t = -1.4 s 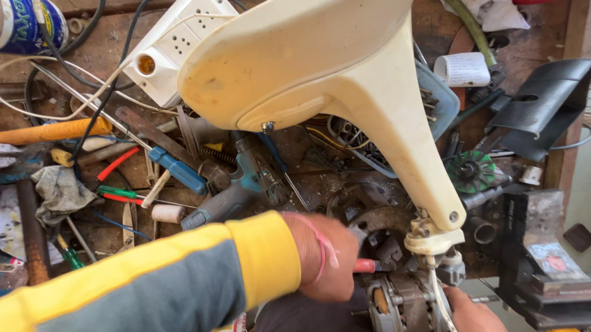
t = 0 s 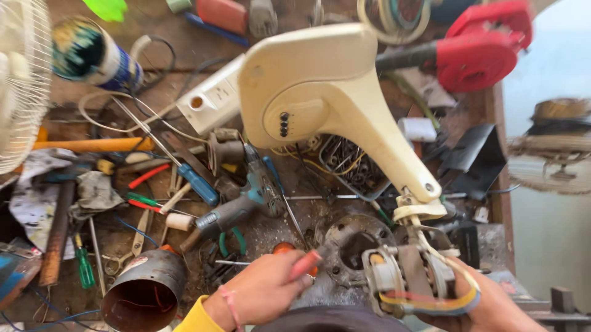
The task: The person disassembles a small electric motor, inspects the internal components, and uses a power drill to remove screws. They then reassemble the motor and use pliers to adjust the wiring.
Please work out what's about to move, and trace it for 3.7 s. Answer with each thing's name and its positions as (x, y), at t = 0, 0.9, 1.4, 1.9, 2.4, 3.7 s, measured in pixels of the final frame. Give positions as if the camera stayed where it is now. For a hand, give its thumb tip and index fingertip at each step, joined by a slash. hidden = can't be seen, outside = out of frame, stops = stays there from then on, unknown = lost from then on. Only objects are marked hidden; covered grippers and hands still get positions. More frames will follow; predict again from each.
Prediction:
small metal electric motor: (408, 277) (539, 156) (532, 165) (469, 200) (415, 261) (400, 284)
red-handled pliers: (307, 264) outside (362, 328) (350, 331) (299, 324) outside
left hand: (308, 285)/(301, 273) (371, 262)/(423, 292) (372, 261)/(414, 306) (333, 272)/(360, 278) (299, 317)/(291, 297) (374, 311)/(359, 300)
right hand: (432, 259)/(412, 255) (552, 185)/(515, 197) (534, 198)/(493, 202) (490, 200)/(468, 210) (456, 243)/(440, 252) (438, 266)/(427, 269)

